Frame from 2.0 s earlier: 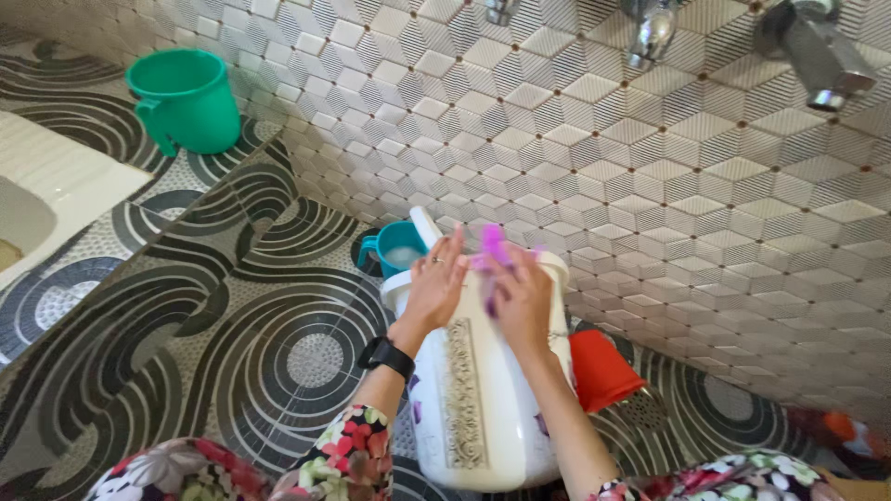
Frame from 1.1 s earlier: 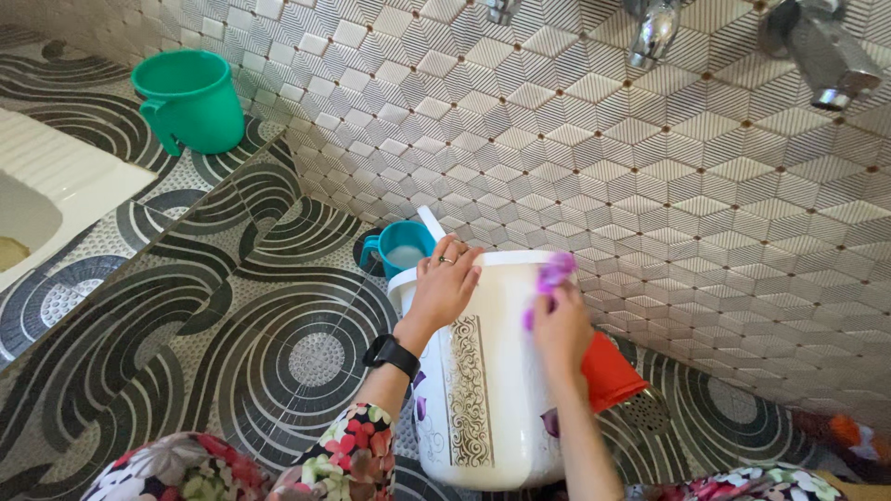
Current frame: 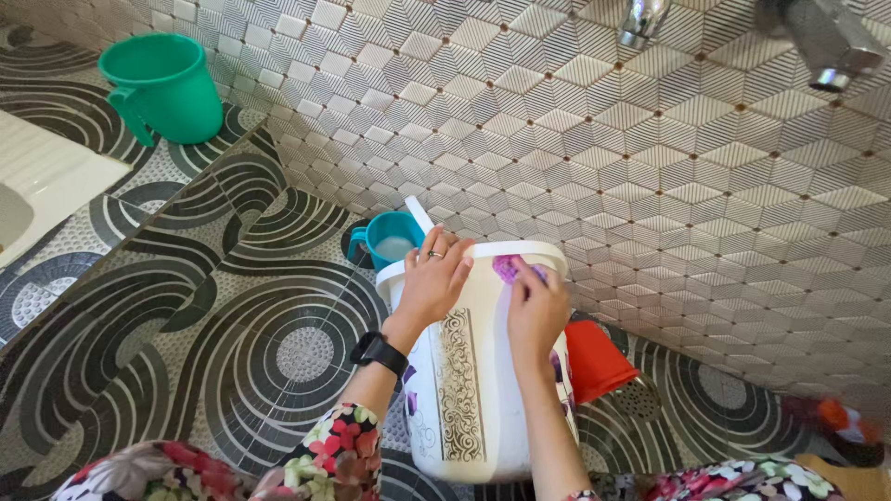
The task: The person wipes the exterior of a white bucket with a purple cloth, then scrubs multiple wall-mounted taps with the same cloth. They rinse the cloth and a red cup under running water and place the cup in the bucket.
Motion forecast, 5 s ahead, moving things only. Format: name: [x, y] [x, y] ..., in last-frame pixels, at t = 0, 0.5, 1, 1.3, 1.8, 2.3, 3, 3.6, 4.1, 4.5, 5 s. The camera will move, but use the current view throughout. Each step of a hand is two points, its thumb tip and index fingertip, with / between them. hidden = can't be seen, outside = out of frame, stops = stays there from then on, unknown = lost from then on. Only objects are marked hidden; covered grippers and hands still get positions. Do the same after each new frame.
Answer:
purple cloth: [517, 271] [507, 269] [556, 284] [502, 282] [479, 302] [485, 299] [502, 299] [534, 302] [534, 296] [518, 324] [519, 328]
right hand: [512, 278]/[515, 258] [495, 278]/[497, 254] [554, 287]/[559, 276] [503, 303]/[504, 279] [468, 325]/[469, 313] [477, 317]/[481, 300] [506, 308]/[499, 295] [538, 310]/[526, 300] [522, 301]/[530, 291] [515, 343]/[518, 330] [512, 343]/[513, 331]

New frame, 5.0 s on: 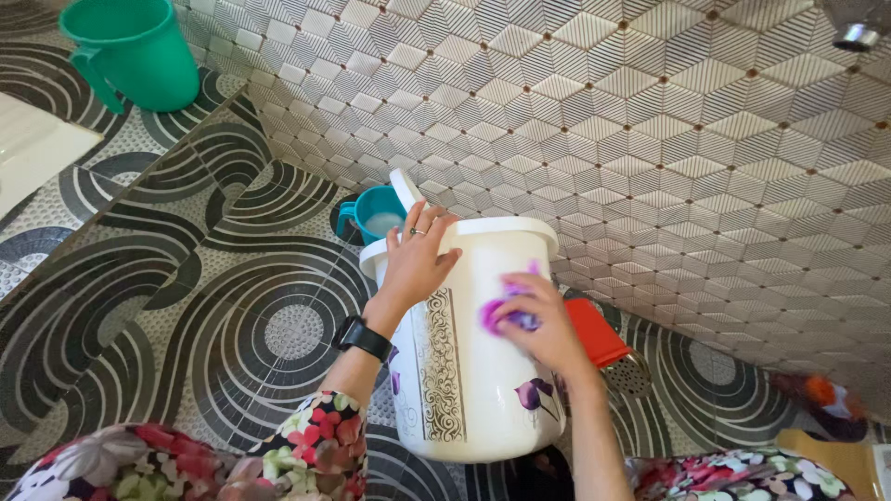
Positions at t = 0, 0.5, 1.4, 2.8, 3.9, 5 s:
purple cloth: [507, 313] [471, 334] [471, 366] [553, 251] [515, 266] [513, 221]
right hand: [499, 328]/[500, 316] [459, 362]/[462, 356] [450, 384]/[460, 366] [556, 253]/[552, 263] [508, 278]/[519, 262] [497, 244]/[497, 212]

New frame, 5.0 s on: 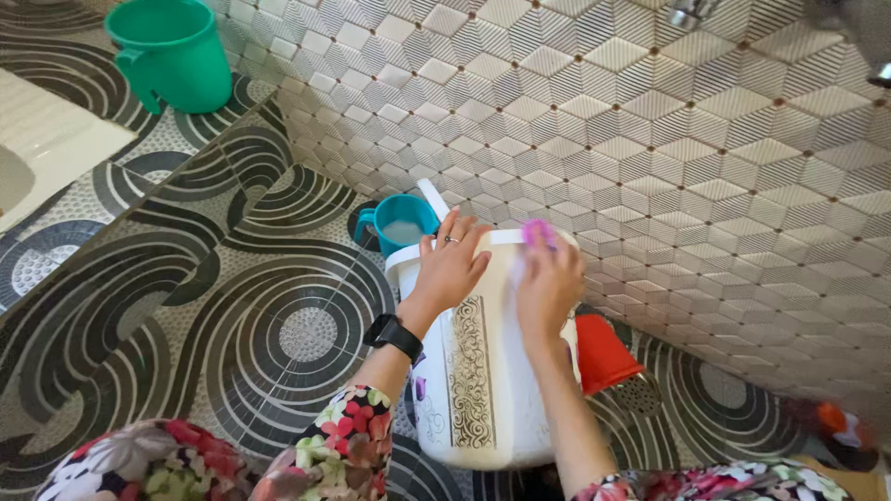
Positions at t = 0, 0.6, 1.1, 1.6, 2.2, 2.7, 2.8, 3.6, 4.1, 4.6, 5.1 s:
purple cloth: [539, 235] [519, 247] [523, 243] [503, 240] [530, 263] [518, 266] [533, 287] [549, 291] [538, 259] [557, 266] [552, 293]
left hand: [486, 257]/[485, 230] [432, 264]/[437, 251] [450, 269]/[473, 244] [464, 265]/[464, 235] [498, 262]/[484, 233] stops
right hand: [522, 257]/[524, 226] [515, 266]/[519, 243] [519, 264]/[514, 238] [513, 263]/[508, 247] [528, 280]/[533, 253] [516, 289]/[512, 268] [531, 302]/[528, 275] [544, 309]/[546, 281] [544, 276]/[544, 252] [556, 288]/[557, 261] [545, 310]/[544, 283]

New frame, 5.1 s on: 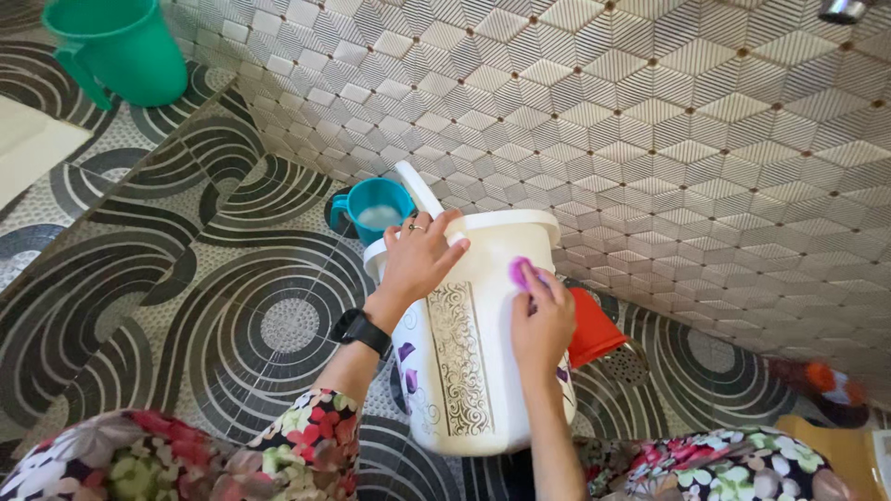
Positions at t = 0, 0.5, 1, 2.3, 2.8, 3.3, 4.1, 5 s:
purple cloth: [525, 274] [504, 278] [466, 290] [509, 281] [503, 280] [485, 284] [531, 274] [489, 235]
right hand: [519, 291]/[517, 264] [501, 297]/[495, 269] [445, 312]/[443, 302] [496, 283]/[510, 277] [483, 287]/[493, 269] [463, 294]/[466, 280] [521, 273]/[531, 256] [477, 237]/[488, 226]

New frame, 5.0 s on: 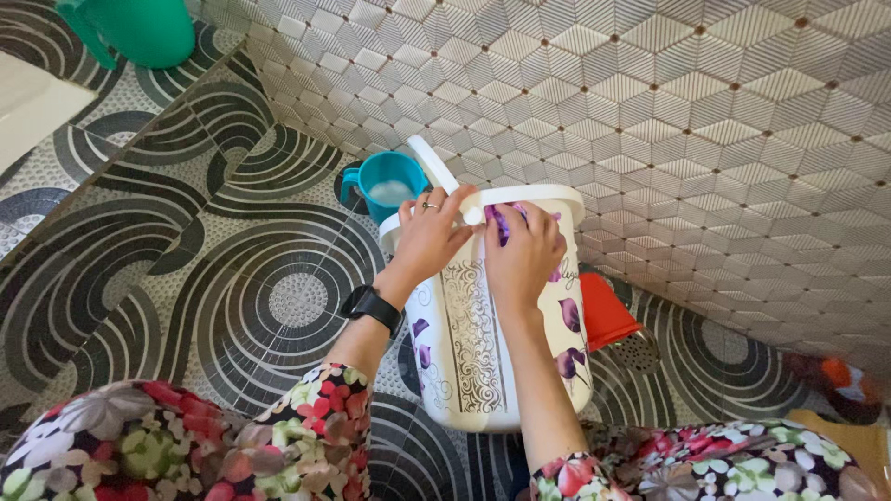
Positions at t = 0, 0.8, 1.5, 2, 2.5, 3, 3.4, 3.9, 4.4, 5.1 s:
purple cloth: [507, 220] [568, 220] [511, 229] [513, 230] [513, 230] [538, 252] [561, 261] [545, 268] [546, 271] [515, 259]
left hand: [473, 231]/[471, 190] [471, 232]/[468, 193] [474, 236]/[468, 196] [471, 239]/[468, 198] [469, 239]/[468, 199] [471, 238]/[467, 201] [470, 236]/[467, 199] [457, 235]/[475, 192] [455, 227]/[473, 187] [478, 228]/[493, 193]
right hand: [494, 221]/[506, 210] [570, 219]/[574, 225] [496, 236]/[505, 213] [492, 243]/[491, 219] [491, 244]/[486, 220] [527, 261]/[530, 237] [549, 255]/[557, 240] [530, 270]/[537, 255] [534, 268]/[542, 251] [480, 285]/[480, 261]

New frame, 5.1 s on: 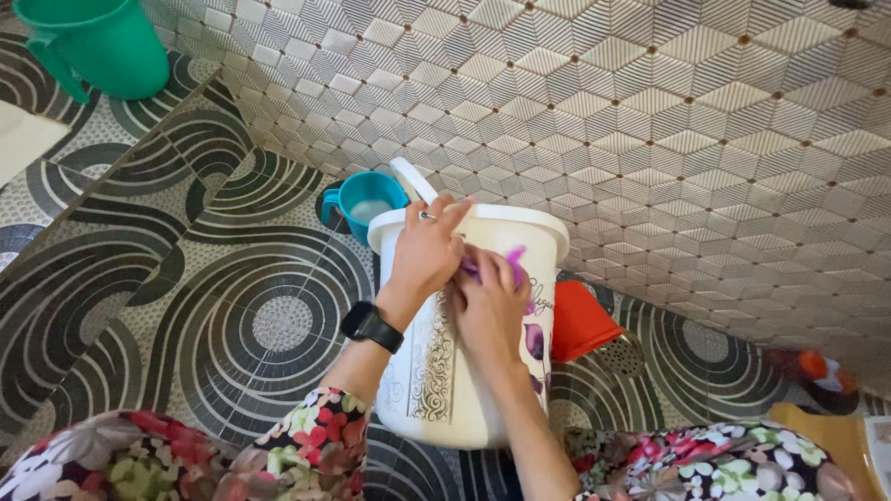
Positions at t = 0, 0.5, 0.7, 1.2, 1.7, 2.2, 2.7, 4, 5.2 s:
purple cloth: [494, 266] [474, 290] [530, 279] [542, 274] [549, 254] [539, 259] [535, 259] [492, 271] [478, 269]
right hand: [460, 294]/[459, 270] [440, 314]/[447, 301] [513, 276]/[521, 264] [529, 268]/[538, 256] [540, 253]/[549, 238] [532, 263]/[538, 245] [528, 264]/[534, 241] [489, 291]/[492, 263] [468, 292]/[470, 265]

